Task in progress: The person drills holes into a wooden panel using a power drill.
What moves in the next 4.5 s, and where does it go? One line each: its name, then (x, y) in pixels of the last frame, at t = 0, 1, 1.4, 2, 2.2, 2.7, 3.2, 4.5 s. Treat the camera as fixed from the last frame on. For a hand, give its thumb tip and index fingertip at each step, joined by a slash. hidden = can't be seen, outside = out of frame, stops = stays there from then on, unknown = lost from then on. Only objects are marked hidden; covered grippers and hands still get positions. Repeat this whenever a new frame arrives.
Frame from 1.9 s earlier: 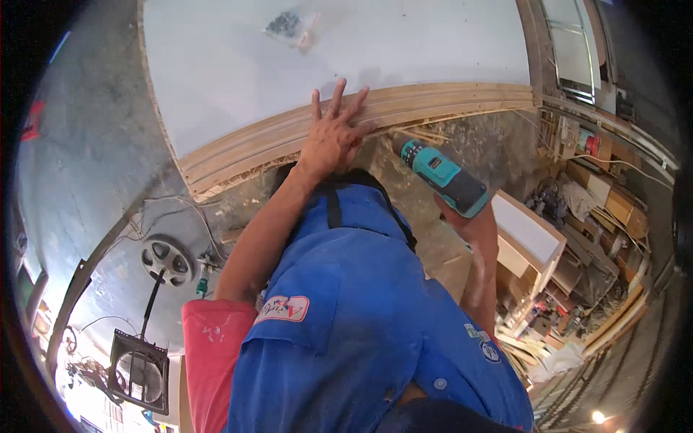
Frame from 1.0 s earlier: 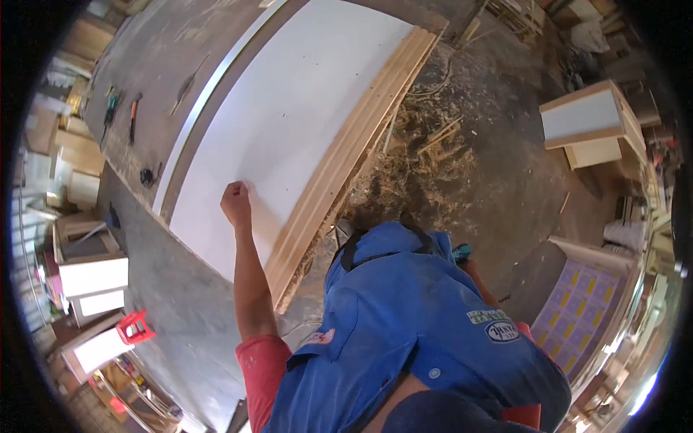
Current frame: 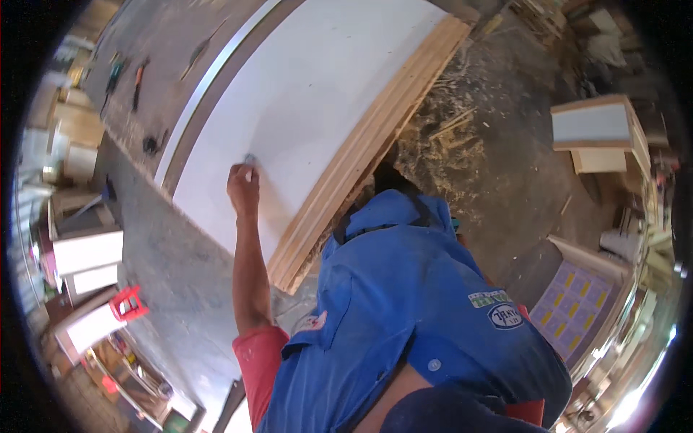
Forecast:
teal cordless drill: (455, 225) (449, 196) (455, 192) (427, 183) (425, 178) (428, 164) (402, 169) (404, 145)
small dark screw: hidden hidden hidden (360, 172) (363, 171) (372, 162) (365, 166) (357, 164)
left hand: (254, 171)/(252, 168) (249, 162)/(248, 162) (229, 179)/(229, 177) (343, 174)/(353, 174) (346, 169)/(359, 170) (360, 160)/(371, 159) (359, 167)/(371, 157) (347, 182)/(299, 166)
right hand: (445, 230)/(450, 234) (450, 209)/(454, 205) (451, 209)/(459, 200) (430, 206)/(428, 183) (431, 201)/(421, 176) (436, 185)/(423, 160) (407, 184)/(396, 157) (415, 176)/(411, 138)

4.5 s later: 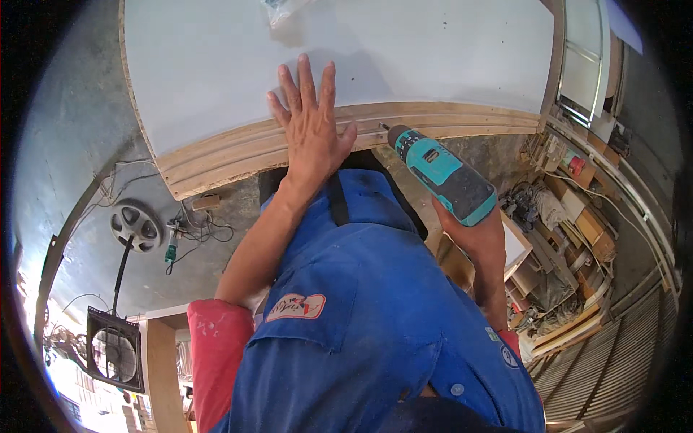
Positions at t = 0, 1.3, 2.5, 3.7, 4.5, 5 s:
teal cordless drill: (444, 173) (441, 172) (447, 173) (439, 172) (430, 153) (480, 173)
left hand: (350, 126)/(335, 62) (371, 126)/(344, 62) (372, 122)/(352, 57) (374, 123)/(350, 57) (363, 114)/(344, 53) (367, 110)/(353, 48)
right hand: (429, 210)/(451, 172) (426, 200)/(444, 177) (437, 201)/(451, 182) (433, 200)/(442, 169) (443, 172)/(448, 147) (456, 185)/(467, 172)

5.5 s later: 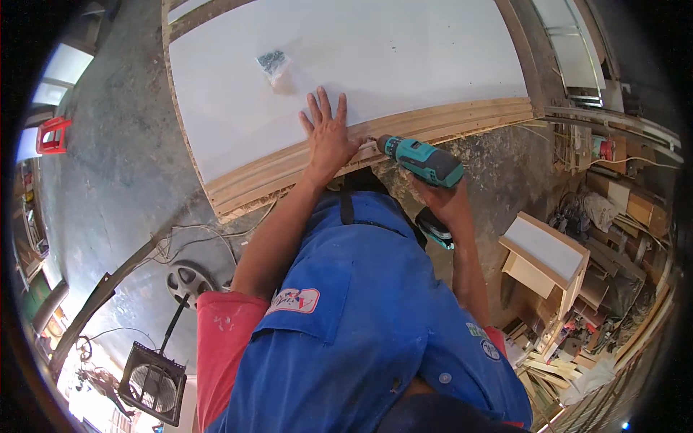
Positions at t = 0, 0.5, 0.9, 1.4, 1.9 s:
teal cordless drill: (424, 161) (420, 144) (422, 143) (419, 143) (442, 191)
right hand: (414, 180)/(424, 162) (417, 163)/(421, 148) (421, 163)/(432, 146) (424, 165)/(433, 148) (431, 211)/(442, 204)

